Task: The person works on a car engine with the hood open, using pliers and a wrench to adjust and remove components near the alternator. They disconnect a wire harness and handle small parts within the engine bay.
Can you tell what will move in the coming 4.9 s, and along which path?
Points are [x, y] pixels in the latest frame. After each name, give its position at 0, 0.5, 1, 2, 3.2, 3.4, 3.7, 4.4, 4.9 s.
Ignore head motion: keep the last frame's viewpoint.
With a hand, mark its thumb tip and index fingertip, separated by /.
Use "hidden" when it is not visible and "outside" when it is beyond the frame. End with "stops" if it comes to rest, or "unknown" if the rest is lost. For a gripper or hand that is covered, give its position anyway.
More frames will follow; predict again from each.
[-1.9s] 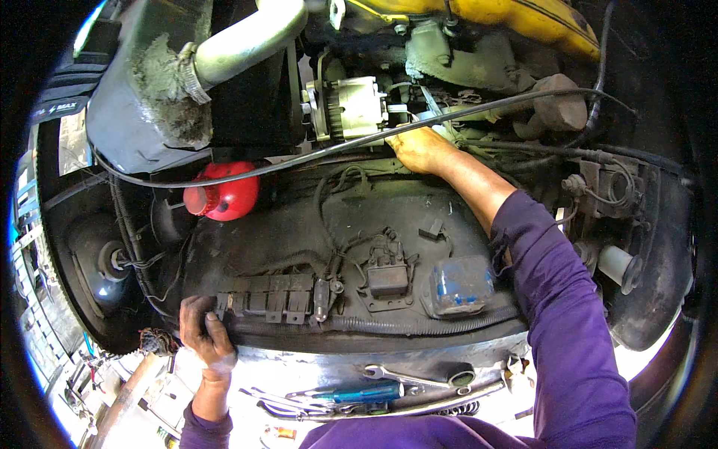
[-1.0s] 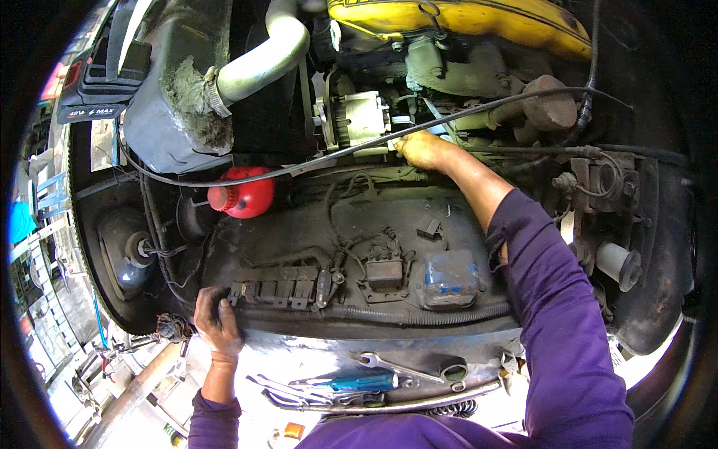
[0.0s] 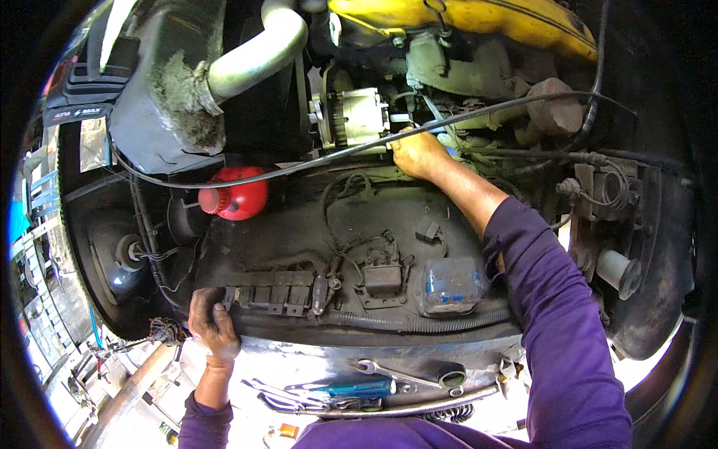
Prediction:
white wire connector with colored leads: hidden [396, 135] [489, 230] [471, 248] [346, 109] [410, 136] [507, 206] stops
left hand: [219, 303]/[217, 293] [217, 301]/[215, 293] [261, 302]/[243, 271] [479, 253]/[454, 221] [323, 114]/[342, 99] [411, 135]/[407, 117] [512, 228]/[496, 181] stops
right hand: [388, 141]/[399, 147] [409, 142]/[415, 142] [495, 250]/[507, 236] [487, 271]/[490, 258] [433, 205]/[443, 194] [379, 151]/[377, 157] [393, 149]/[391, 149] stops

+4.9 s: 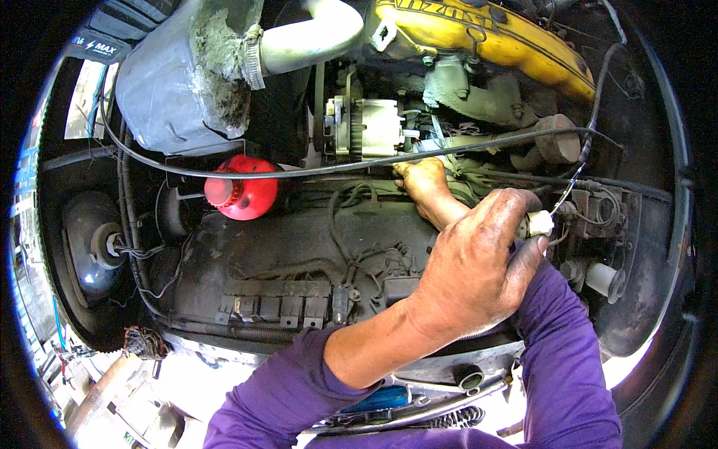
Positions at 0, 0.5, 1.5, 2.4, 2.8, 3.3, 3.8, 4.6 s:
white wire connector with colored leads: [538, 222] [537, 221] [526, 214] [505, 179] [496, 166] [492, 156] [514, 167] [493, 151]
left hand: [540, 243]/[531, 204] [538, 242]/[528, 203] [531, 232]/[517, 199] [519, 194]/[507, 172] [509, 180]/[499, 160] [504, 174]/[495, 155] [524, 176]/[513, 161] [485, 155]/[489, 153]
right hand: [394, 164]/[394, 164] [393, 161]/[393, 159] [395, 155]/[394, 155] [471, 190]/[479, 174] outside outside [391, 438]/[382, 426] [393, 426]/[394, 409]

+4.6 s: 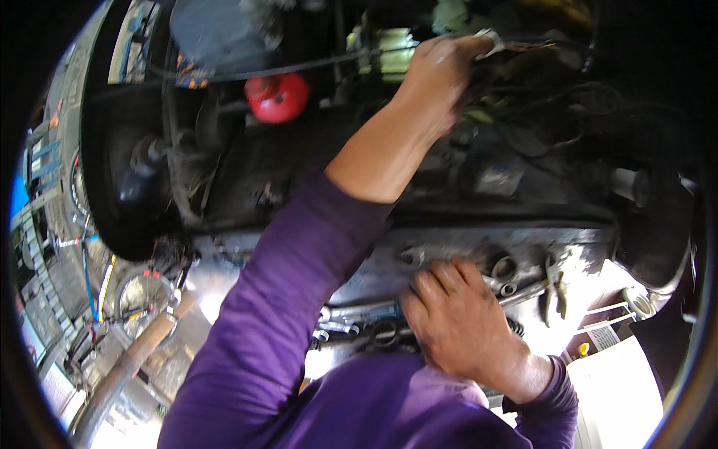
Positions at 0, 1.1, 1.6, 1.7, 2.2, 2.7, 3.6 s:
white wire connector with colored leads: [488, 43] [387, 17] stops
left hand: [479, 43]/[487, 48] [365, 9]/[394, 8] [360, 9]/[395, 9] [365, 8]/[401, 9] stops
right hand: [423, 324]/[424, 302] [450, 76]/[443, 78] [449, 71]/[441, 71] [449, 71]/[441, 71] [447, 69]/[439, 68] [436, 64]/[429, 62] [436, 69]/[428, 63]

